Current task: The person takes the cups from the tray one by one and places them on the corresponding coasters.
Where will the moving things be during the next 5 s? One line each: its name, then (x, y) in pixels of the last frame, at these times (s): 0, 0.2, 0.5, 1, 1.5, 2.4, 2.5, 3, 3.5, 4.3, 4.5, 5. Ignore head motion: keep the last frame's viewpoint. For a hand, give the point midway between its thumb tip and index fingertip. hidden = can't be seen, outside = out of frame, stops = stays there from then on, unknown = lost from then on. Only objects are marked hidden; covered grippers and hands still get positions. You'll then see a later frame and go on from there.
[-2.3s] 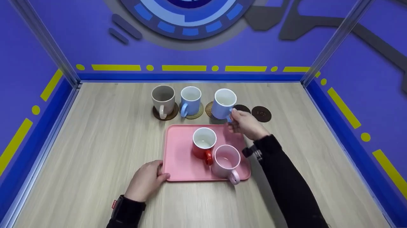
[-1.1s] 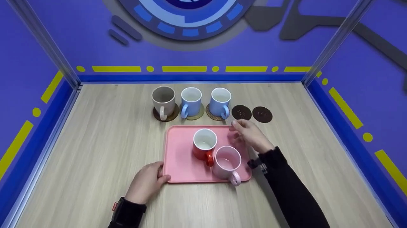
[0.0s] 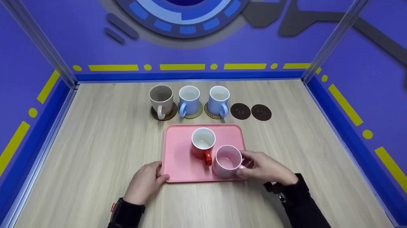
pink mug: (227, 161) (228, 161) (229, 161) (229, 161) (229, 161) (229, 161) (229, 161) (231, 160) (244, 141) (246, 103) stops
right hand: (237, 168) (243, 169) (247, 170) (246, 169) (246, 169) (245, 169) (245, 170) (249, 169) (259, 154) (253, 114) stops

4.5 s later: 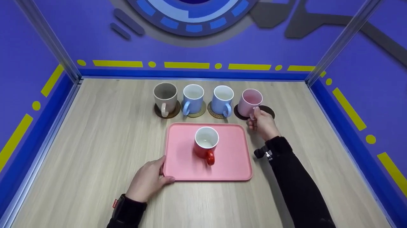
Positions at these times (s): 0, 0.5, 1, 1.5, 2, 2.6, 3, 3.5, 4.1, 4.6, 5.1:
red mug with white interior: (206, 143) (206, 143) (206, 143) (206, 143) (206, 143) (214, 143) (216, 144) (216, 144) (216, 145) (216, 145) (236, 134)
right hand: (256, 115) (254, 115) (252, 129) (215, 162) (212, 168) (229, 160) (232, 157) (233, 159) (233, 159) (229, 158) (255, 148)

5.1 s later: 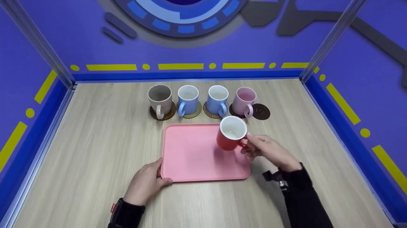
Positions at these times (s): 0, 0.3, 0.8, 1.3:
red mug with white interior: (231, 133) (260, 127) (275, 105) hidden
right hand: (251, 146) (277, 138) (282, 117) unknown

